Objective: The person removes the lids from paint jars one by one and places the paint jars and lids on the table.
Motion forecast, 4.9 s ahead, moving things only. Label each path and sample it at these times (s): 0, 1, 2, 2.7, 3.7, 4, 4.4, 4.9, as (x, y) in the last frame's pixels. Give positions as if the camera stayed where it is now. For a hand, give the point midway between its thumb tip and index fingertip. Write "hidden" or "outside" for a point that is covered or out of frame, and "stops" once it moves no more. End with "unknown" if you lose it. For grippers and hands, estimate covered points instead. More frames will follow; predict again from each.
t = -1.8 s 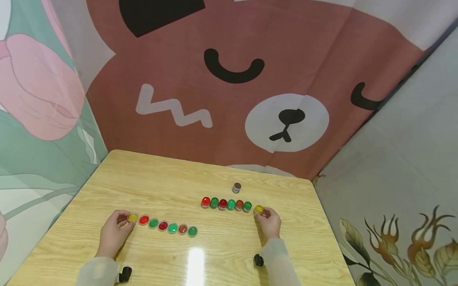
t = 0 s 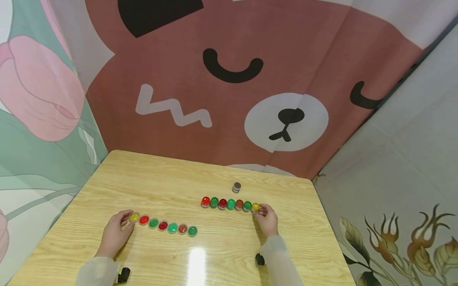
dark brown paint jar: (236, 189) (236, 189) (236, 189) (236, 191) (230, 184) (228, 193) (226, 212) (219, 228)
dark brown paint jar lid: (237, 185) (237, 185) (237, 185) (237, 187) (231, 180) (228, 189) (226, 209) (219, 225)
left hand: (133, 218) (185, 196) (229, 188) (236, 189) (232, 181) (231, 190) (227, 211) (221, 228)
right hand: (259, 209) (264, 196) (247, 187) (241, 187) (236, 182) (235, 189) (232, 208) (225, 224)

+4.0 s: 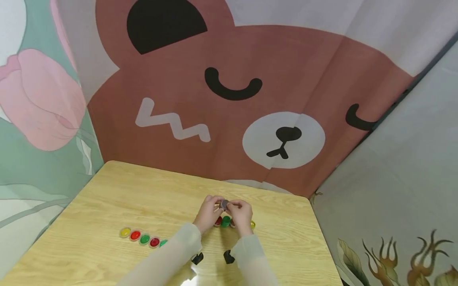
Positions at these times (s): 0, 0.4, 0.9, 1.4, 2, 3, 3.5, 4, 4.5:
dark brown paint jar: (223, 207) (221, 228) (213, 244) stops
dark brown paint jar lid: (224, 203) (221, 225) (212, 241) stops
left hand: (226, 205) (222, 227) (215, 245) stops
right hand: (230, 204) (227, 224) (219, 240) (217, 246) stops

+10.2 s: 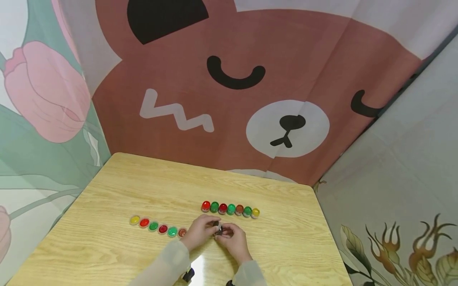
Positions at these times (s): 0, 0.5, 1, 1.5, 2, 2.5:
dark brown paint jar: (220, 230) (231, 228) (258, 222) (267, 217) (264, 215) hidden
dark brown paint jar lid: (215, 223) (193, 218) (142, 213) (114, 220) (120, 219) hidden
left hand: (221, 225) (196, 218) (143, 211) (115, 218) (120, 219) unknown
right hand: (220, 233) (234, 230) (260, 224) (270, 220) (267, 218) unknown

